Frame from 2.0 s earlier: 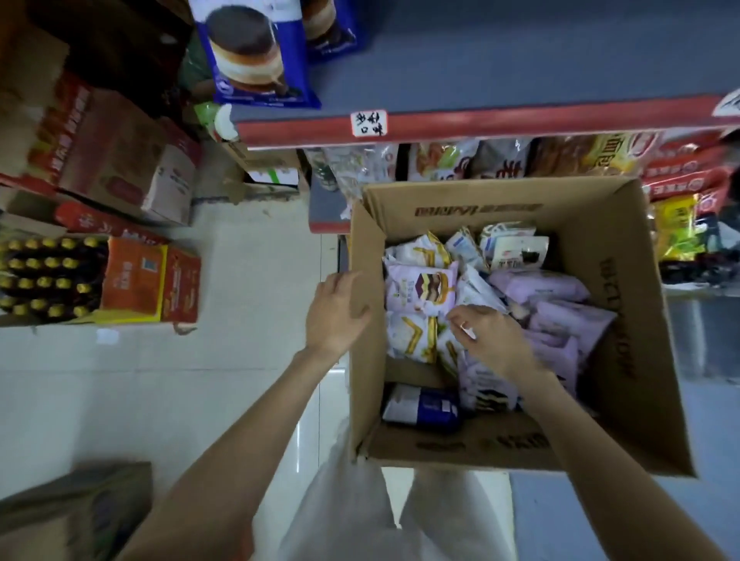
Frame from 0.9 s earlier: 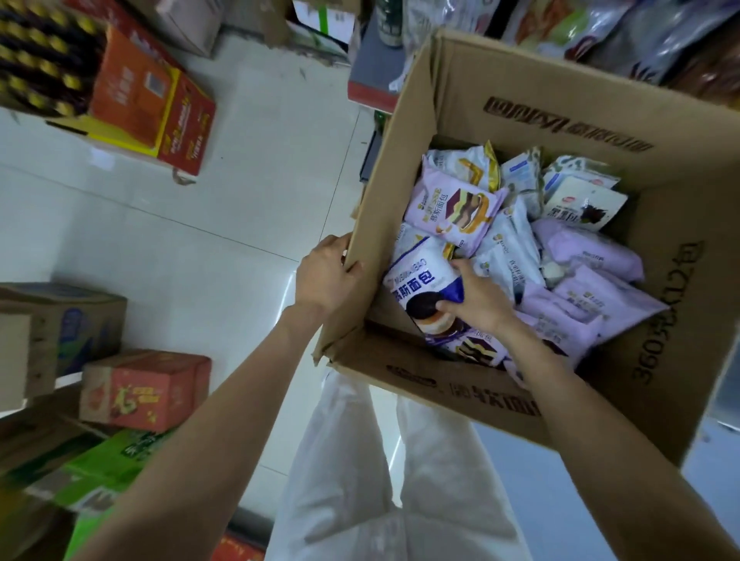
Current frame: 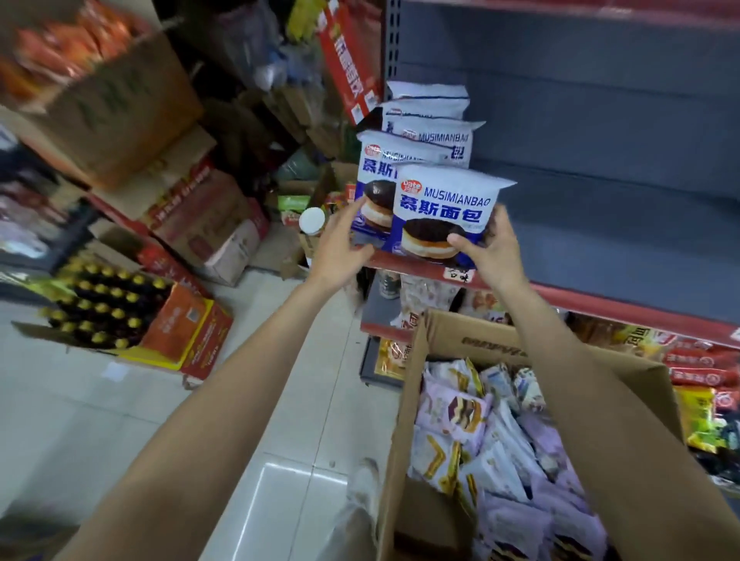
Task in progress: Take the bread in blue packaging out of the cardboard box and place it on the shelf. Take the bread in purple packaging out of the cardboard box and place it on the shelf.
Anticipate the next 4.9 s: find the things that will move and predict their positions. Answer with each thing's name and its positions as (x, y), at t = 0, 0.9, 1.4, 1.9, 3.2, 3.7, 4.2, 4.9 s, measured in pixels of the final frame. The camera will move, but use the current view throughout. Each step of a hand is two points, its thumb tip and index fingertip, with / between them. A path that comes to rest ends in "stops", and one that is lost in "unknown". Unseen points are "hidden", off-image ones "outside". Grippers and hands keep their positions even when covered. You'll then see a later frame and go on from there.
blue mousse bread packet: (443, 216) (417, 211) stops
purple mousse bread packet: (454, 411) (454, 411) (454, 411) (461, 410) (499, 378) (510, 337) (509, 274) (536, 229)
purple mousse bread packet: (543, 437) (543, 437) (543, 437) (564, 437) (609, 401) (674, 341) (578, 162) (577, 137)
left hand: (372, 245)/(362, 197) (373, 235)/(351, 194) (458, 412)/(463, 397) (461, 418)/(462, 384) (500, 364)/(486, 366) (500, 320)/(485, 316) (501, 255)/(478, 251) (521, 224)/(505, 232)
right hand: (448, 240)/(472, 209) (449, 248)/(491, 213) (551, 463)/(547, 445) (559, 449)/(555, 418) (636, 393)/(630, 385) (708, 310)/(679, 318) (584, 157)/(588, 152) (623, 268)/(629, 253)

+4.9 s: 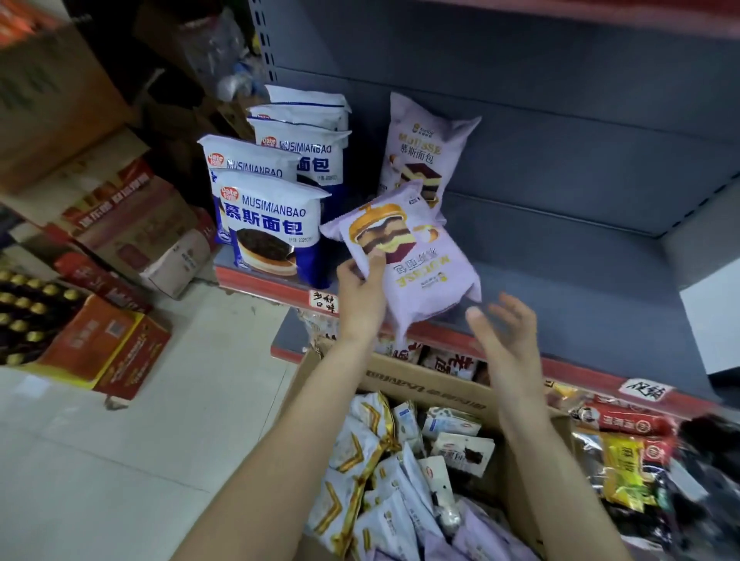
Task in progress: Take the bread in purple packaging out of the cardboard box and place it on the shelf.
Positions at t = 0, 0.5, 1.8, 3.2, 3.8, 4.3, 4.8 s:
purple mousse bread packet: (405, 257) (435, 215) hidden (379, 153) stops
purple mousse bread packet: outside outside outside (337, 459) (306, 366) (366, 301) (399, 221)
purple mousse bread packet: hidden hidden outside (489, 497) (404, 230) (406, 163) (406, 163)
left hand: (378, 251)/(370, 259) (380, 278)/(371, 265) (386, 538)/(394, 502) (294, 459)/(291, 449) (259, 346)/(258, 339) (323, 271)/(321, 254) (389, 244)/(353, 207)
right hand: (471, 309)/(494, 290) (467, 231)/(489, 199) (446, 559)/(456, 526) (519, 502)/(561, 470) (437, 241)/(434, 199) (452, 243)/(469, 207) (415, 273)/(442, 216)

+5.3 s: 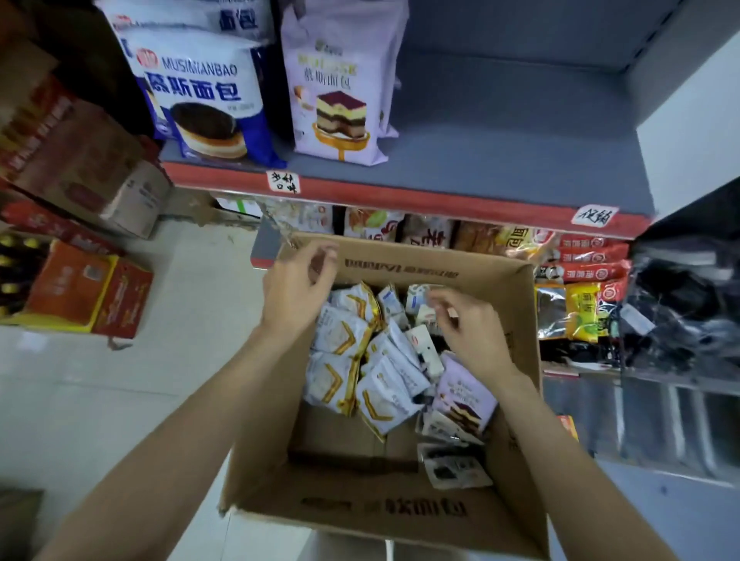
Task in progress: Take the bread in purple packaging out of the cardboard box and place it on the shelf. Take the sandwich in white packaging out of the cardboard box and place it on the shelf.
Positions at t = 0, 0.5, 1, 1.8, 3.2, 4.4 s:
purple mousse bread packet: (462, 397) (458, 393) (456, 368) (361, 130) (344, 128) (344, 128)
white and yellow sandwich packet: (384, 398) (384, 398) (384, 398) (384, 398) (390, 390) (477, 318)
white and yellow sandwich packet: (340, 332) (340, 332) (340, 332) (340, 332) (341, 329) (366, 335)
left hand: (331, 248)/(335, 242) (392, 379)/(396, 347) (399, 375)/(393, 340) (318, 190)/(295, 135) (366, 358)/(360, 335) (350, 325)/(342, 334)
right hand: (436, 302)/(425, 291) (475, 384)/(476, 365) (483, 392)/(484, 367) (370, 102)/(356, 62) (409, 364)/(414, 347) (525, 321)/(525, 323)

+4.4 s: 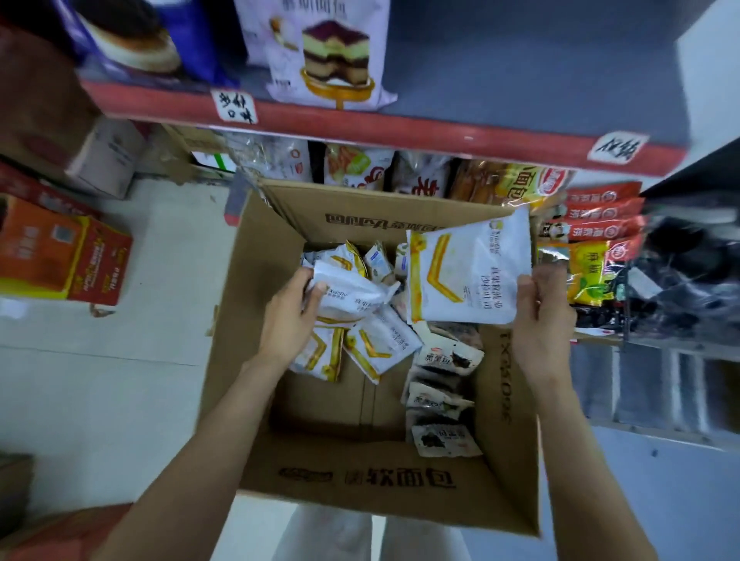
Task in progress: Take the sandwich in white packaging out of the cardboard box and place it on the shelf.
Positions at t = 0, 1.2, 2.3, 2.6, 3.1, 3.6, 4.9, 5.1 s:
white and yellow sandwich packet: (468, 272) outside outside stops
white and yellow sandwich packet: (345, 295) (437, 85) outside outside stops
white and yellow sandwich packet: (380, 342) (380, 342) (380, 342) (380, 342) (380, 342) (376, 334) (658, 76) outside
white and yellow sandwich packet: (319, 352) (319, 352) (319, 352) (319, 352) (319, 352) (323, 345) (347, 199) (351, 132)
left hand: (323, 283)/(314, 293) outside (404, 82)/(414, 26) (410, 76)/(411, 34) (338, 262)/(336, 252) (321, 347)/(332, 312) (317, 158)/(303, 131) (309, 89)/(295, 72)
right hand: (525, 276)/(524, 279) outside outside (492, 21)/outside (407, 270)/(402, 266) (405, 345)/(412, 327) outside outside

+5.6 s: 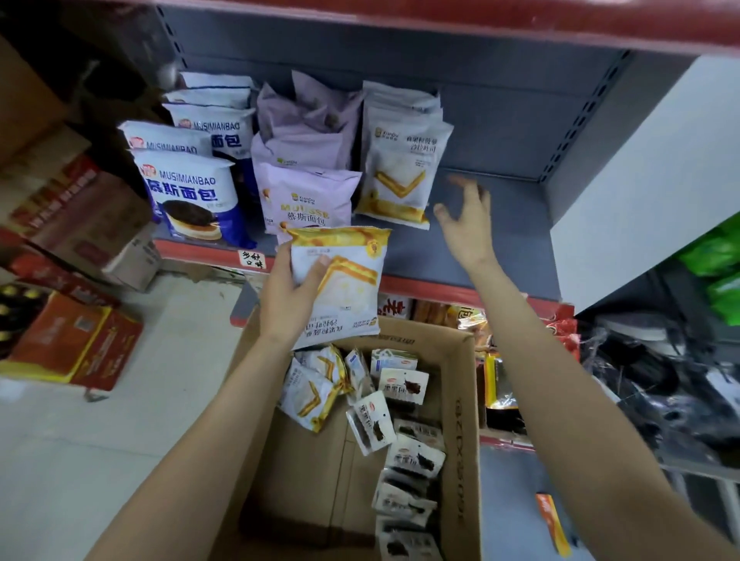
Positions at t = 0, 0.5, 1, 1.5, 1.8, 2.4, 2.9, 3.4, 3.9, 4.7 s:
white and yellow sandwich packet: (339, 283) (387, 285) (463, 247) (378, 169) (394, 195) (386, 180) (400, 170) stops
white and yellow sandwich packet: (325, 364) (325, 364) (325, 364) (325, 364) (325, 364) (325, 364) (325, 364) (325, 364) (317, 375) (315, 405)
white and yellow sandwich packet: (306, 393) (306, 393) (306, 393) (306, 393) (306, 393) (306, 393) (306, 393) (309, 396) (307, 411) (305, 460)
left hand: (326, 252)/(315, 247) (361, 247)/(351, 237) (392, 283)/(378, 263) (339, 287)/(335, 258) (336, 288)/(334, 259) (338, 287)/(334, 259) (316, 308)/(317, 293) (301, 405)/(298, 373) (293, 406)/(312, 373) (298, 431)/(294, 407)
right hand: (438, 207)/(448, 180) (403, 313)/(427, 271) (471, 266)/(492, 253) (394, 155)/(407, 118) (414, 218)/(443, 179) (415, 180)/(396, 150) (383, 329)/(379, 311) (340, 389)/(340, 372) (329, 370)/(326, 347) (306, 404)/(314, 383)

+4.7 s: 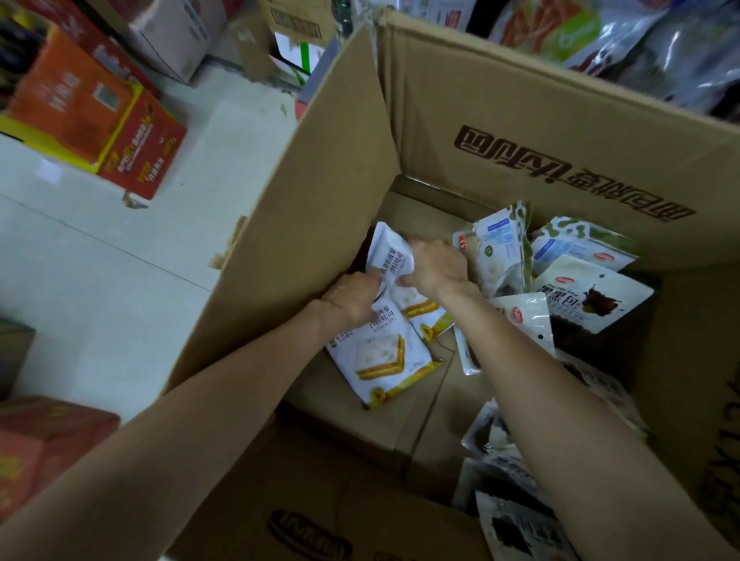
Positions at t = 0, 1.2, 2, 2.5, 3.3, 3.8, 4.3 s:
white and yellow sandwich packet: (379, 356) (677, 164) outside outside outside outside outside

